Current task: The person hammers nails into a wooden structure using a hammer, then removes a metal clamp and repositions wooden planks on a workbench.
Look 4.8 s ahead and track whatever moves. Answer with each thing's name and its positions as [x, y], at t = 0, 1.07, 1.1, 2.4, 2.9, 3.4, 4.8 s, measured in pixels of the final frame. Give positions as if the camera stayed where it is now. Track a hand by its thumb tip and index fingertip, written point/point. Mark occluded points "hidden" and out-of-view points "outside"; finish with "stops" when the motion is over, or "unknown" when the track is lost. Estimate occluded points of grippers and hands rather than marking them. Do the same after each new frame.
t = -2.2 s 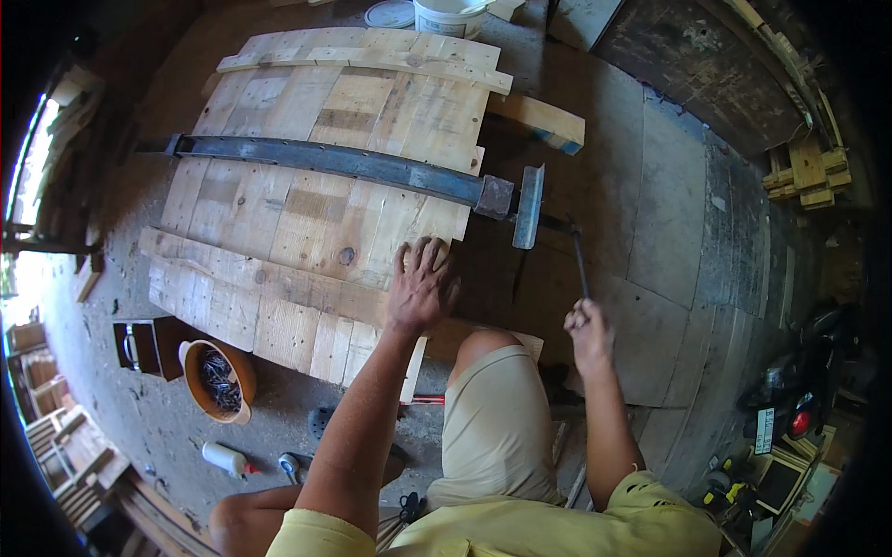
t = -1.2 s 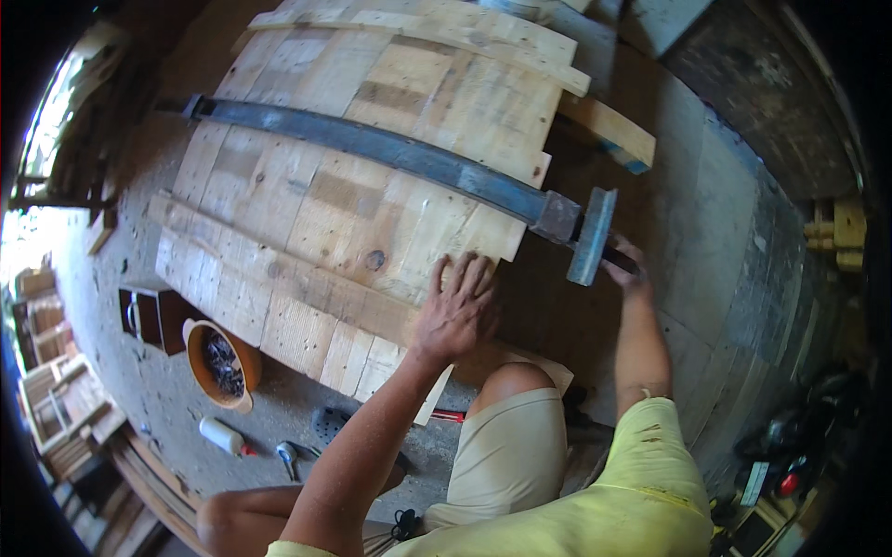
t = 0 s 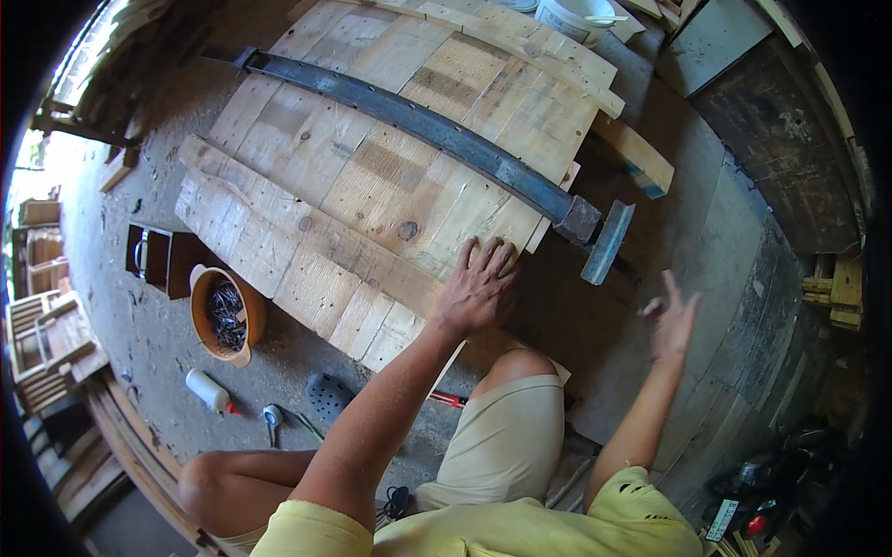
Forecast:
long metal bar clamp: [425, 127] [424, 121] [425, 122] [396, 104] [380, 76] [266, 125] [133, 316]
left hand: [512, 296]/[516, 266] [517, 296]/[519, 265] [518, 296]/[519, 265] [520, 294]/[526, 267] [520, 288]/[525, 264] [359, 123]/[409, 112] [129, 308]/[141, 281]
right hand: [698, 287]/[665, 268] [671, 241]/[661, 251] [675, 237]/[665, 248] [620, 216]/[616, 216] [668, 174]/[659, 175] [633, 294]/[646, 235] [271, 450]/[309, 249]

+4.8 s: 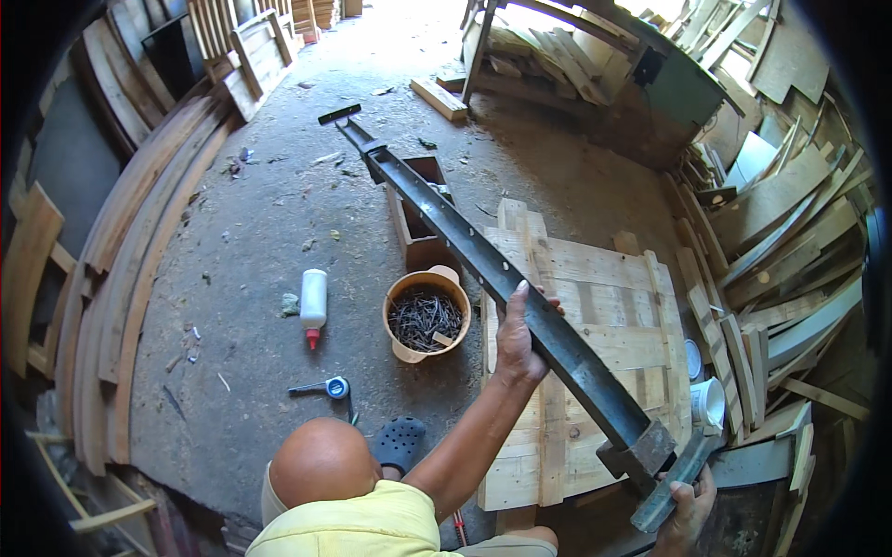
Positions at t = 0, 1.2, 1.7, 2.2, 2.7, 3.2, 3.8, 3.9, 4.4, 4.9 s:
long metal bar clamp: [509, 290] [372, 219] [338, 245] [324, 261] [314, 270] [287, 251] stops
left hand: [519, 286]/[536, 292] [364, 289]/[401, 320] [379, 429]/[368, 453] [356, 446]/[334, 458] [330, 450]/[310, 460] [309, 308]/[302, 308] [370, 346]/[367, 335] [368, 340]/[365, 328] [291, 414]/[287, 382] [275, 343]/[267, 339]
right hand: [679, 483]/[685, 453] [448, 279]/[448, 273] [382, 345]/[388, 339] [365, 372]/[366, 372] [363, 412]/[364, 406] [543, 459]/[552, 456] [535, 451]/[564, 447] [539, 453]/[567, 447] [551, 454]/[589, 441] [723, 535]/[713, 537]

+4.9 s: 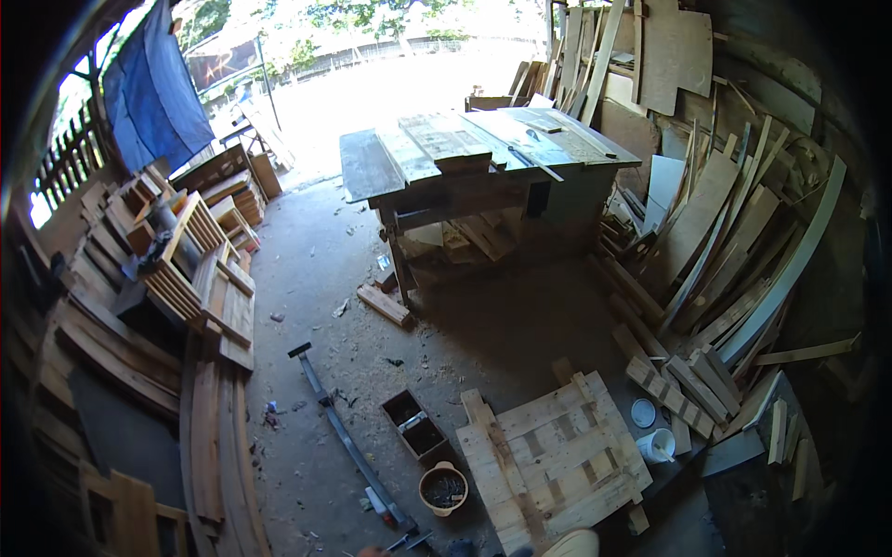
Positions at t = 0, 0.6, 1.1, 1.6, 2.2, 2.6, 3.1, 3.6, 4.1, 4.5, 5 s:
left hand: [394, 550]/[385, 546] [489, 364]/[481, 365] [412, 380]/[404, 391] [421, 196]/[400, 187] [412, 184]/[401, 172] [357, 189]/[355, 184] [346, 198]/[345, 196] [346, 195]/[346, 195] [350, 187]/[351, 188] [358, 186]/[360, 191] [391, 170]/[396, 179]
right hand: outside [640, 421]/[640, 424] [630, 297]/[630, 302] [458, 198]/[456, 207] [430, 183]/[426, 197] [427, 174]/[429, 191] [426, 175]/[432, 186] [425, 184]/[428, 187] [409, 181]/[408, 194] [403, 180]/[398, 191] [401, 205]/[398, 220]

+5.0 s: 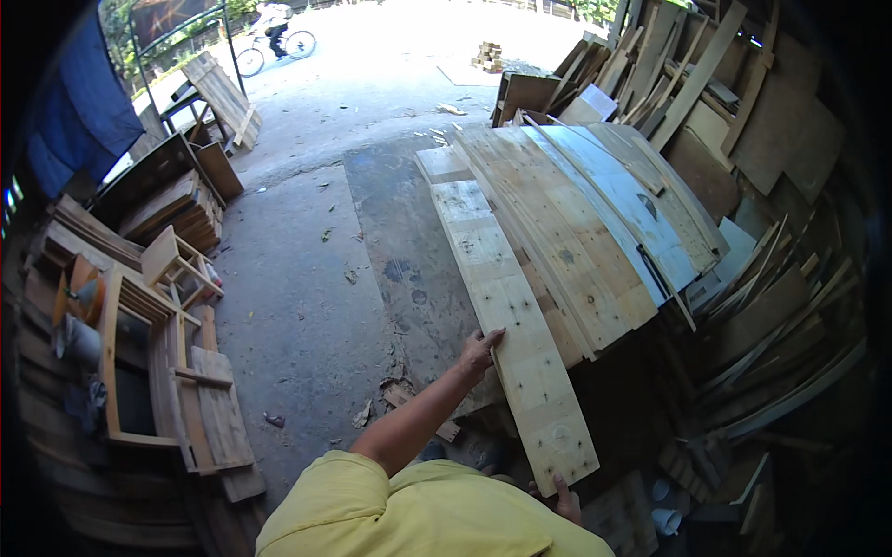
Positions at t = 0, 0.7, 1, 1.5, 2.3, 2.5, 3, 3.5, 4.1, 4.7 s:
pale plank with dark nail holes: [503, 297] [456, 313] [447, 306] stops
plank with orange-brown bands: [546, 285] [546, 285] [546, 285] [519, 255] [534, 261] [562, 286] [735, 353] [771, 383] [762, 441] [671, 498]
left hand: [503, 330]/[501, 332] [416, 299]/[412, 319] [362, 327]/[364, 338] [357, 371]/[355, 373] [366, 372]/[367, 373] [413, 353]/[416, 353] [561, 342]/[571, 352] [660, 369]/[655, 357] [711, 449]/[706, 451] [659, 392]/[655, 392]
right hand: [561, 478]/[543, 481] [506, 443]/[489, 453] [522, 434]/[519, 438] [532, 387]/[583, 366] [664, 350]/[659, 353] [696, 387]/[693, 382] [718, 473]/[708, 471] [688, 495]/[677, 494] [654, 537]/[642, 545] [613, 530]/[600, 541]

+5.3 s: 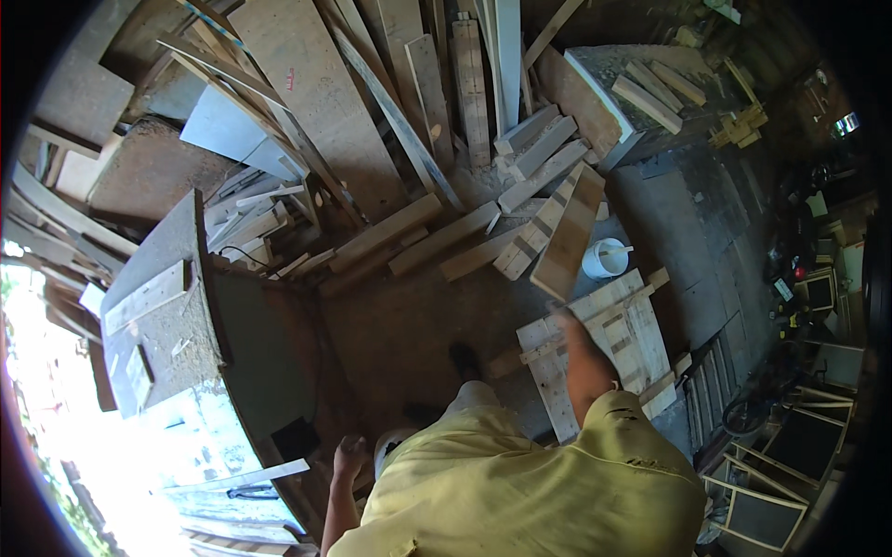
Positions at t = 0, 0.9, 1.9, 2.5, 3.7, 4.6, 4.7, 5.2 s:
left hand: [365, 437]/[361, 435] [482, 537]/[484, 534] outside outside outside outside outside outside
right hand: [550, 304]/[557, 315] [454, 391]/[462, 382] outside outside outside outside stops

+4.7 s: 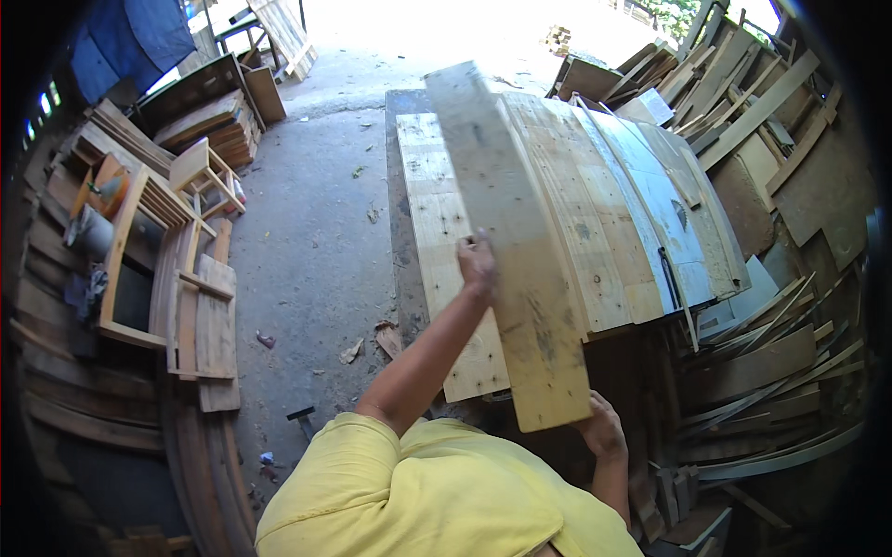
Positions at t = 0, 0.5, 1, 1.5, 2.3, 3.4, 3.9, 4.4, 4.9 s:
pale plank with gray scuffs: [519, 244] [446, 254] [453, 257] [444, 256] [438, 252] [453, 248] [487, 229] stops
tan plank with knots: [583, 223] [583, 223] [583, 223] [583, 223] [583, 223] [583, 223] [565, 217] [561, 215] [502, 191]
left hand: [480, 230]/[484, 240] [413, 224]/[401, 232] [398, 293]/[390, 291] [463, 358]/[427, 331] [472, 364]/[434, 330] [456, 364]/[424, 330] [508, 332]/[487, 288] [563, 309]/[560, 312] [461, 264]/[464, 273]
right hand: [590, 400]/[576, 388] [509, 382]/[503, 374] [508, 398]/[516, 370] [490, 404]/[517, 349] [491, 398]/[518, 346] [615, 317]/[606, 333] [600, 325]/[594, 339] [620, 336]/[614, 346] [605, 333]/[588, 343]

